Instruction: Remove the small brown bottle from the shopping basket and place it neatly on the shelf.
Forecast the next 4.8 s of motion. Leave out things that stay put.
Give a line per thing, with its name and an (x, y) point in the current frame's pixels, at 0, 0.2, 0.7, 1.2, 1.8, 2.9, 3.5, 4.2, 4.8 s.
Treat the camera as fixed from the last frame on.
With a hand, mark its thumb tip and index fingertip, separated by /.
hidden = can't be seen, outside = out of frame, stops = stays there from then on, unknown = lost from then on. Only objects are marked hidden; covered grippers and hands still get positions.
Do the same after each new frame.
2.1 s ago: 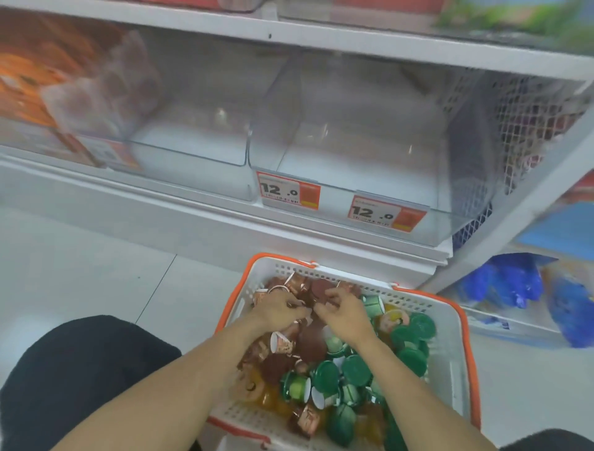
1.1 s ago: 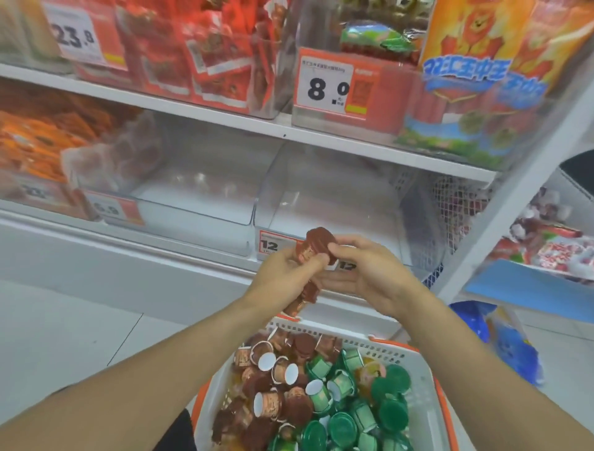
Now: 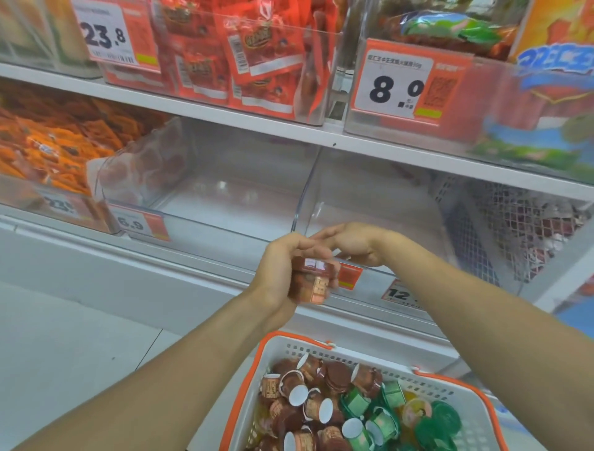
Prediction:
small brown-lidded jelly cup: (311, 281) (310, 263) (338, 223) (325, 231) (317, 238) stops
small brown-lidded jelly cup: hidden hidden hidden hidden hidden (321, 411) (343, 337) (362, 298) (355, 318)
small brown-lidded jelly cup: hidden hidden hidden hidden hidden hidden (325, 372) (330, 340) (315, 337)
left hand: (317, 247)/(335, 257) (318, 233)/(328, 241) (349, 240)/(326, 202) (313, 261)/(300, 241) (311, 266)/(298, 246) (306, 391)/(303, 356) (322, 385)/(326, 354) (356, 285)/(371, 339) (356, 298)/(355, 322)
right hand: (315, 248)/(307, 246) (333, 201)/(331, 219) (349, 217)/(343, 223) (335, 225)/(336, 231) (328, 231)/(335, 234) (311, 410)/(320, 387) (352, 333)/(327, 339) (346, 317)/(372, 276) (362, 309)/(356, 319)

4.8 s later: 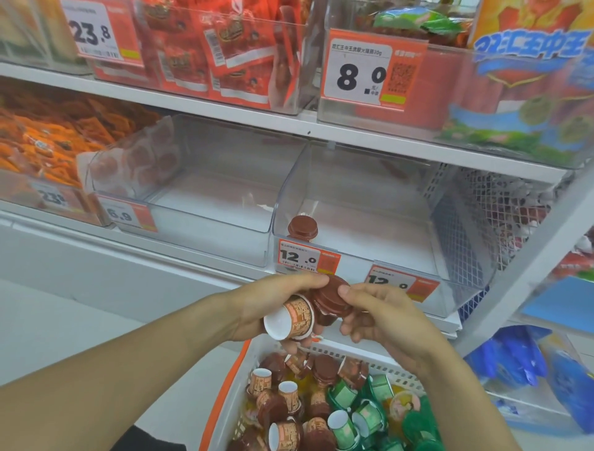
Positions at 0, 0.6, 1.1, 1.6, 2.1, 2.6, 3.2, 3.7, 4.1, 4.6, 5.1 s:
small brown-lidded jelly cup: (329, 299) (328, 206) (309, 208) stops
small brown-lidded jelly cup: (291, 318) (296, 295) (290, 280) (303, 263) (314, 245) (334, 194) (315, 195) stops
left hand: (330, 279)/(332, 305) (303, 271)/(309, 288) (293, 254)/(309, 271) (331, 278)/(316, 242) (341, 265)/(323, 210) (317, 266)/(323, 238) (315, 259)/(321, 243) (317, 259)/(325, 243) (320, 294)/(315, 294) (291, 421)/(292, 389) (294, 422)/(301, 397)
right hand: (337, 291)/(333, 303) (333, 200)/(332, 210) (316, 205)/(317, 214) (322, 208)/(324, 227) (323, 240)/(318, 245) (339, 194)/(338, 197) (318, 195)/(320, 198) (323, 190)/(328, 197) (352, 228)/(357, 251) (329, 430)/(334, 423) outside/(327, 440)

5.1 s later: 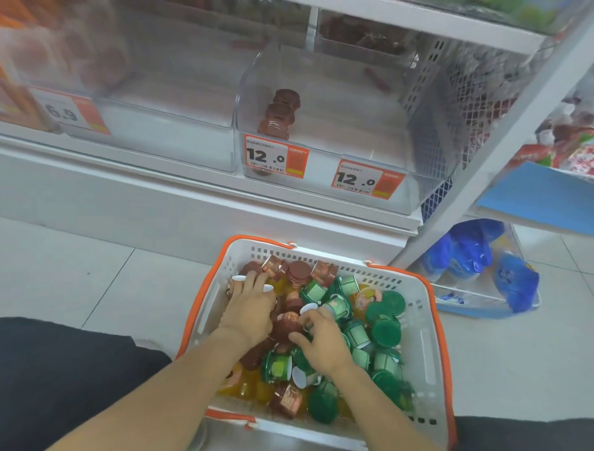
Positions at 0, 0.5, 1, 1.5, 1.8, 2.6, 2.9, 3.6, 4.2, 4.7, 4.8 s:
small brown-lidded jelly cup: (289, 328) (331, 282) (357, 223) (334, 208) (350, 106) (293, 146) (288, 134) hidden hidden hidden hidden
small brown-lidded jelly cup: hidden hidden (308, 254) (285, 237) (275, 215) (261, 168) (263, 156) (319, 134) (297, 110) (313, 133) (310, 137)
left hand: (269, 311)/(275, 293) (264, 328)/(283, 302) (303, 233)/(328, 246) (332, 187)/(338, 230) (302, 175)/(304, 208) (262, 142)/(280, 154) (270, 127)/(290, 142) (305, 129)/(323, 141) (309, 142)/(291, 93) (284, 170)/(279, 138) (284, 172)/(280, 135)
right hand: (289, 333)/(298, 324) (338, 264)/(316, 271) (371, 211)/(348, 214) (349, 192)/(335, 204) (368, 101)/(354, 119) (297, 153)/(301, 170) (295, 101)/(301, 113) (344, 132)/(325, 121) (320, 106)/(309, 113) (321, 122)/(315, 125) (316, 125)/(313, 131)

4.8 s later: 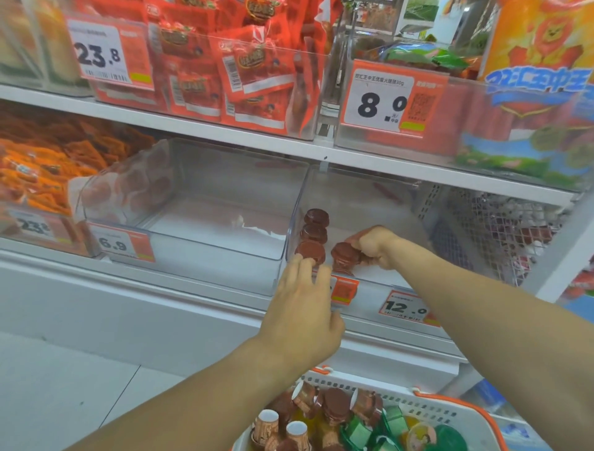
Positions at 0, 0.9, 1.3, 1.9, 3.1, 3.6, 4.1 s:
small brown-lidded jelly cup: (366, 404) (366, 404) (368, 403) (371, 402) (406, 335) (364, 257) (348, 235)
small brown-lidded jelly cup: (305, 396) (305, 396) (309, 396) (315, 395) (373, 388) (340, 336) (333, 342)
left hand: (338, 307)/(330, 266) (336, 309)/(331, 271) (328, 380)/(320, 371) (326, 404)/(314, 404) (383, 319)/(406, 374) (336, 294)/(360, 319) (322, 309)/(337, 325)
right hand: (350, 244)/(346, 247) (364, 226)/(360, 231) (358, 391)/(364, 396) (363, 414)/(377, 401) (422, 368)/(402, 303) (377, 249)/(369, 246) (339, 231)/(347, 230)

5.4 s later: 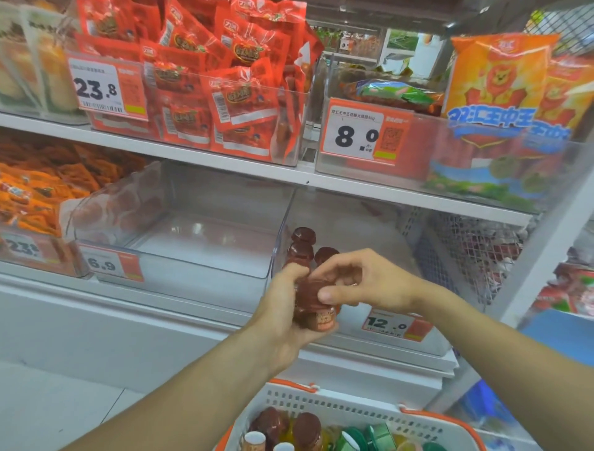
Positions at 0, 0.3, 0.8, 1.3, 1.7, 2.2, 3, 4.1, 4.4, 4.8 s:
small brown-lidded jelly cup: (316, 304) (336, 296) (348, 235) (328, 238) stops
small brown-lidded jelly cup: (307, 429) (307, 429) (307, 429) (307, 429) (307, 429) (307, 429) (307, 429) (314, 419) (324, 362) (343, 356)
small brown-lidded jelly cup: hidden hidden hidden hidden hidden hidden hidden (277, 436) (290, 421) (325, 415)
left hand: (316, 273)/(332, 284) (332, 268)/(343, 282) (332, 290)/(317, 272) (325, 318)/(318, 291) (323, 318)/(316, 294) (318, 314)/(317, 284) outside (277, 410)/(289, 421) (314, 381)/(322, 422) (351, 358)/(358, 404)
right hand: (318, 294)/(311, 279) (346, 281)/(331, 276) (357, 229)/(352, 234) (323, 234)/(328, 231) (323, 238)/(327, 234) (328, 234)/(328, 234) outside (330, 413)/(327, 403) (347, 375)/(331, 370) (355, 361)/(338, 364)

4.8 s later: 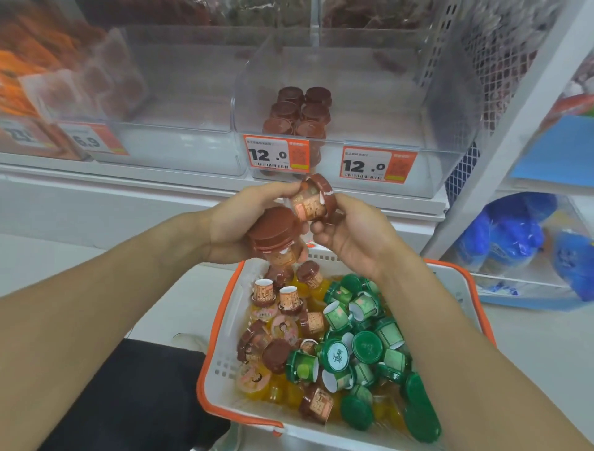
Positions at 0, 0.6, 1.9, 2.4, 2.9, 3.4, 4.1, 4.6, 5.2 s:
small brown-lidded jelly cup: (313, 199) (301, 156) (285, 76) stops
small brown-lidded jelly cup: (278, 236) (266, 204) (261, 150) (268, 144) (290, 116) (297, 112) (323, 77) (319, 79) (319, 79)
left hand: (303, 187)/(311, 228) (284, 158)/(290, 184) (253, 125)/(266, 128) (269, 119)/(275, 127) (269, 115)/(281, 127) (296, 138)/(284, 85) (287, 148)/(284, 124) stops
right hand: (321, 199)/(305, 204) (315, 145)/(317, 140) (285, 76)/(290, 64) (276, 100)/(273, 102) (298, 100)/(296, 108) (307, 94)/(306, 105) (326, 88)/(314, 65) (321, 53)/(329, 53) (325, 66)/(329, 83)

